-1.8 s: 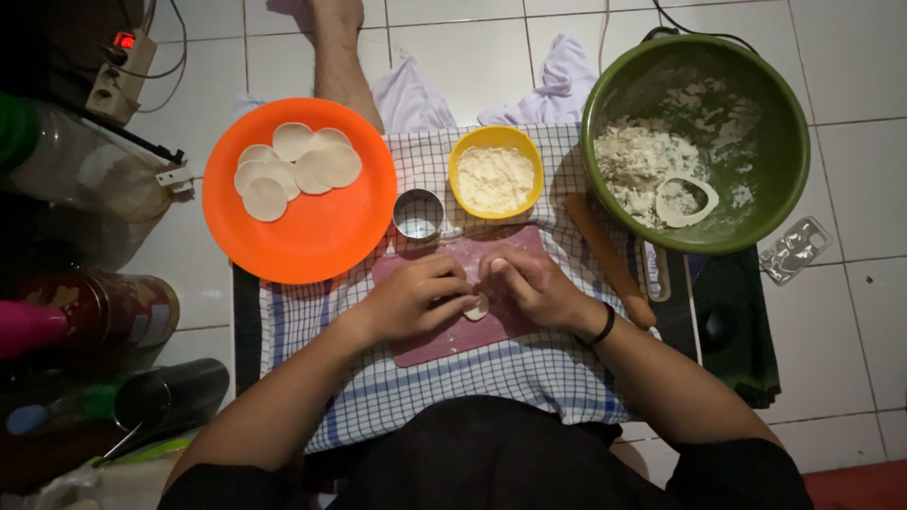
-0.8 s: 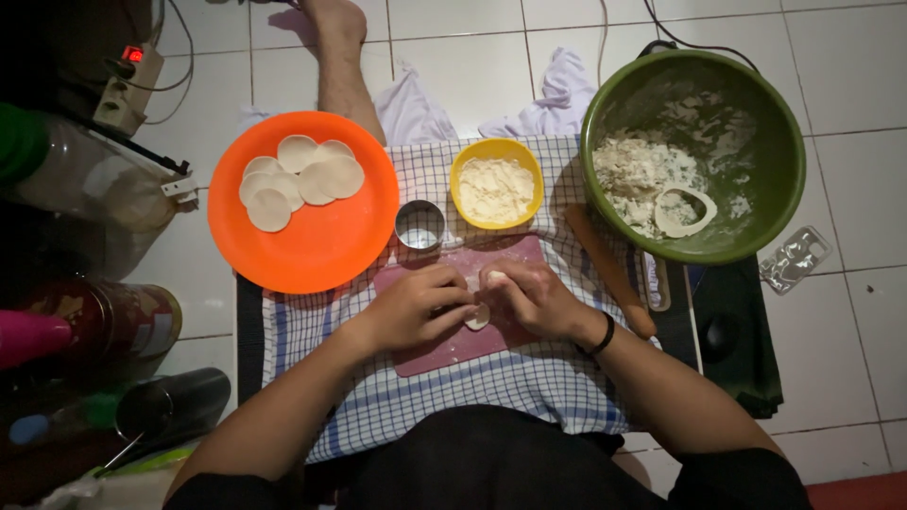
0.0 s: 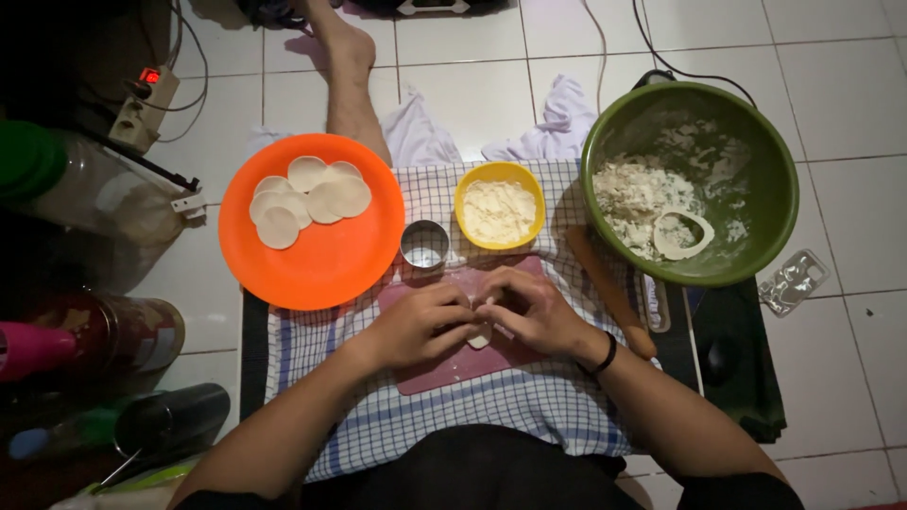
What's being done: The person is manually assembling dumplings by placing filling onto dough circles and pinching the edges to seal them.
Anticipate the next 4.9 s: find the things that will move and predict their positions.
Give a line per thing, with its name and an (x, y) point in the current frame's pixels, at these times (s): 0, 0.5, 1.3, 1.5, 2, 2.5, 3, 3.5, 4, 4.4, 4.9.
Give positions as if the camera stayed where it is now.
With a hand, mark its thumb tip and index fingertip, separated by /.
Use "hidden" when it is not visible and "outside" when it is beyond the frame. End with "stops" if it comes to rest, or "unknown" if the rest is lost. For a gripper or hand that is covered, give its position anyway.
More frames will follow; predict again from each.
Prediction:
right hand: (481, 312)/(480, 300) (485, 303)/(477, 304) (487, 297)/(477, 290) (490, 298)/(477, 296) (496, 296)/(483, 289) (489, 308)/(473, 276) (492, 299)/(489, 312) (480, 309)/(468, 294) (491, 291)/(470, 285) (499, 296)/(480, 297) (489, 301)/(475, 302)

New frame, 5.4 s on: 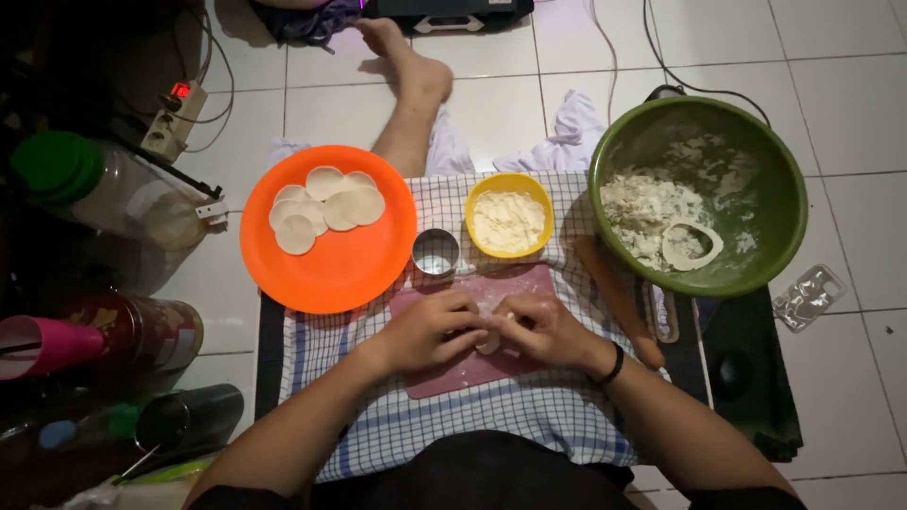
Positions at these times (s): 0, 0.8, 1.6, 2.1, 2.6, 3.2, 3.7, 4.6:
small white dough lump: (507, 317) hidden hidden hidden (497, 296) stops
right hand: (494, 324)/(495, 335) (495, 308)/(471, 297) (495, 307)/(486, 306) (494, 306)/(480, 275) (491, 309)/(485, 281) (502, 301)/(487, 294) (488, 312)/(481, 291) (498, 303)/(485, 311)

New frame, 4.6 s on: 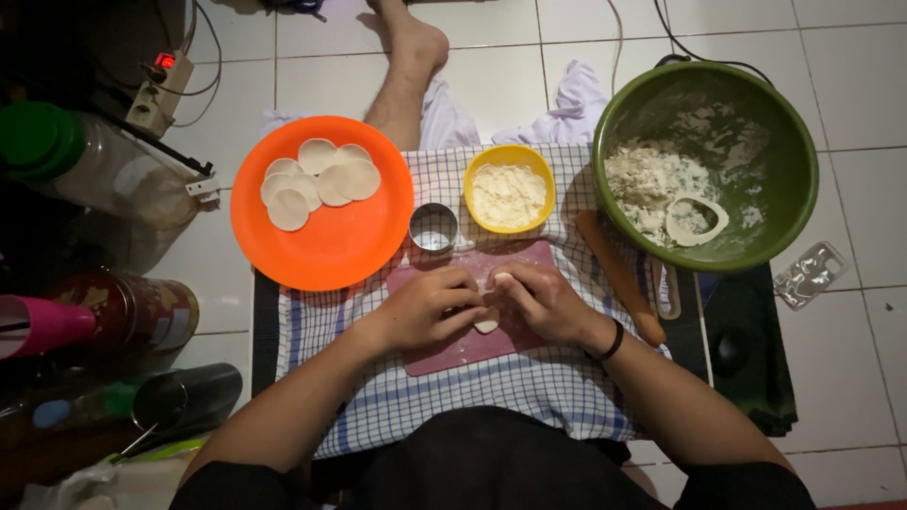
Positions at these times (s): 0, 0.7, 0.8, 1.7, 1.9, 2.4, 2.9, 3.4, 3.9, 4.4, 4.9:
left hand: (482, 314)/(480, 309) (483, 314)/(482, 310) (482, 314)/(481, 310) (483, 314)/(483, 311) (484, 316)/(483, 312) (483, 314)/(484, 311) (483, 317)/(482, 313) (481, 317)/(478, 314) (483, 319)/(483, 315) (486, 322)/(488, 314) (486, 345)/(491, 316)
right hand: (501, 280)/(487, 288) (498, 284)/(488, 273) (498, 288)/(485, 283) (509, 277)/(485, 272) (508, 281)/(488, 279) (498, 286)/(476, 245) (485, 302)/(482, 279) (499, 294)/(483, 294) (504, 281)/(490, 265) (523, 266)/(500, 255) (524, 283)/(518, 282)

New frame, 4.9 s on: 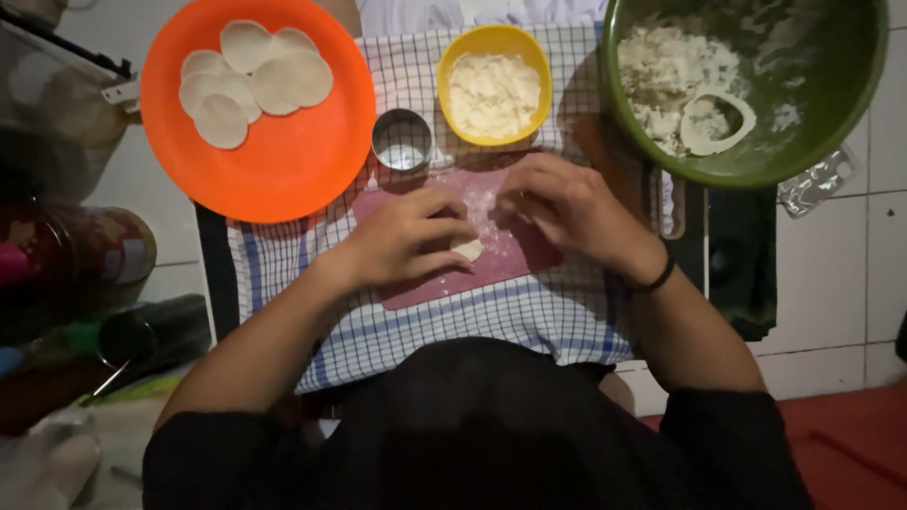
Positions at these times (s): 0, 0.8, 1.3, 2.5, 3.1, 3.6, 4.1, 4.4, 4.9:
flat white dough wrapper: (466, 249) (465, 255) (464, 256) (462, 260) (462, 263) (464, 263) (459, 268) stops
left hand: (468, 268)/(474, 236) (466, 269)/(468, 241) (466, 271)/(464, 245) (462, 271)/(456, 250) (463, 270)/(454, 256) (465, 271)/(452, 260) stops
right hand: (512, 197)/(505, 197) (515, 194)/(503, 187) (486, 207)/(483, 213) (517, 227)/(517, 229) (523, 182)/(521, 181) (514, 184)/(497, 187) (458, 230)/(443, 219) (460, 228)/(451, 214) (469, 213)/(464, 189)

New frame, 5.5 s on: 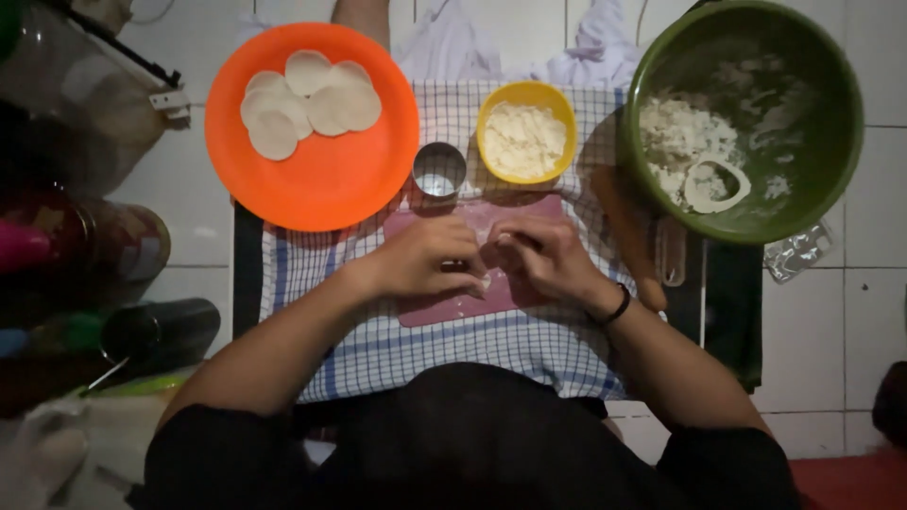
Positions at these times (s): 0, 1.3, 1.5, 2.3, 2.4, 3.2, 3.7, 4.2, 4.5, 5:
flat white dough wrapper: (482, 285) (482, 282) (481, 284) (481, 281) (481, 279) (478, 281) (476, 275) (473, 265) (468, 260) (462, 258)
small white dough lump: (503, 238) (510, 221) (512, 218) (508, 226) (504, 225) (506, 230) (508, 224) (509, 218) (516, 215) (520, 221)
left hand: (484, 291)/(473, 279) (484, 289)/(474, 279) (483, 287)/(473, 278) (480, 284)/(475, 275) (481, 285)/(474, 275) (480, 285)/(474, 273) (478, 281)/(483, 261) (477, 268)/(481, 260) (474, 259)/(482, 256) (471, 277)/(477, 268)
right hand: (499, 238)/(490, 236) (504, 227)/(494, 200) (493, 235)/(483, 205) (502, 238)/(485, 214) (503, 233)/(488, 216) (495, 247)/(489, 222) (507, 232)/(493, 241) (496, 237)/(485, 200) (512, 221)/(494, 210) (514, 220)/(497, 223)

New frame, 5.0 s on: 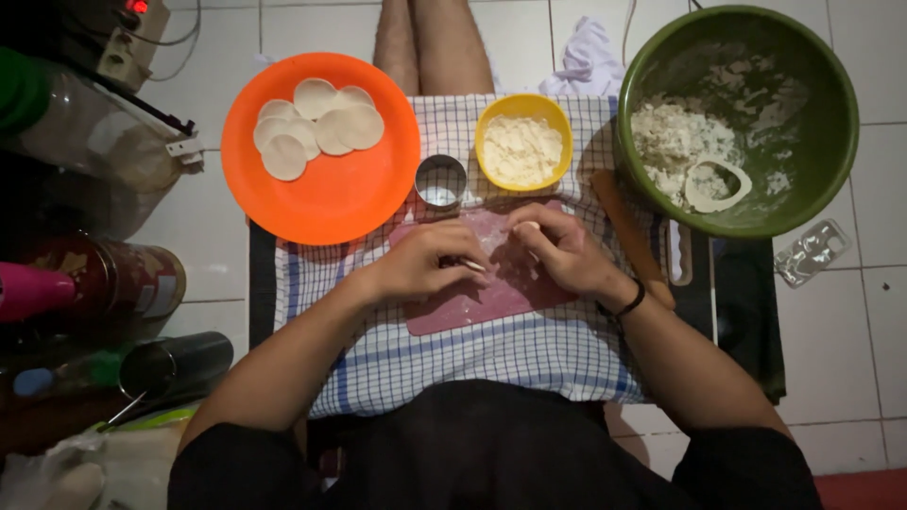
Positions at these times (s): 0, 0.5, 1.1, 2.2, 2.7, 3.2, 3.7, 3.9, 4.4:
small white dough lump: (527, 227) (513, 229) (515, 224) (513, 233) (509, 227) (511, 228) (496, 246) hidden hidden
left hand: (482, 283)/(488, 273) (484, 282)/(489, 272) (482, 271)/(481, 269) (486, 281)/(485, 262) (472, 238)/(465, 261) (472, 244)/(451, 271) (473, 248)/(464, 265) (472, 249)/(457, 271) (480, 252)/(464, 274)
right hand: (522, 226)/(505, 230) (510, 238)/(495, 222) (513, 225)/(497, 218) (508, 234)/(489, 214) (507, 241)/(490, 216) (507, 241)/(494, 222) (487, 254)/(483, 233) (485, 251)/(484, 235) (494, 243)/(486, 227)

